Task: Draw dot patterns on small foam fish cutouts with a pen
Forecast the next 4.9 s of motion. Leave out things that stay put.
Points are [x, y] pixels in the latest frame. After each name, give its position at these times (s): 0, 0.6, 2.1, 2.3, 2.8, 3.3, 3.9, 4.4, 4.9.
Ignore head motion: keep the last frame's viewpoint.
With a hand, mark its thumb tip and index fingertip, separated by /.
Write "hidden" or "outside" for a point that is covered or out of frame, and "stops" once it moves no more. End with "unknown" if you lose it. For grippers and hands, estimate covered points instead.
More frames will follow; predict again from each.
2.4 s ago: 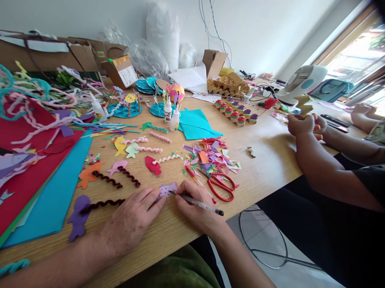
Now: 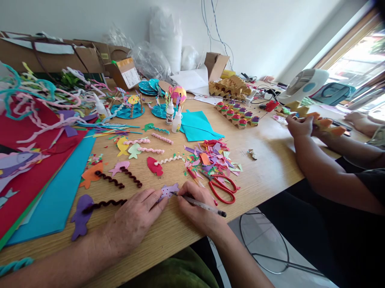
black pen with clear barrel: [199, 203] [198, 203] [198, 204] [200, 203] [196, 203] [195, 203] [195, 204] [201, 202] [220, 231]
right hand: [182, 197]/[181, 201] [182, 197]/[181, 201] [182, 197]/[181, 201] [182, 197]/[180, 200] [179, 196]/[175, 198] [178, 195]/[175, 198] [178, 196]/[175, 199] [182, 192]/[180, 195] [235, 264]/[210, 245]

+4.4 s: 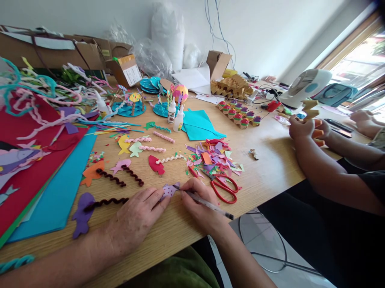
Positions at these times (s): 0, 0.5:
black pen with clear barrel: [203, 202] [227, 232]
right hand: [184, 191]/[182, 194] [243, 266]/[217, 246]

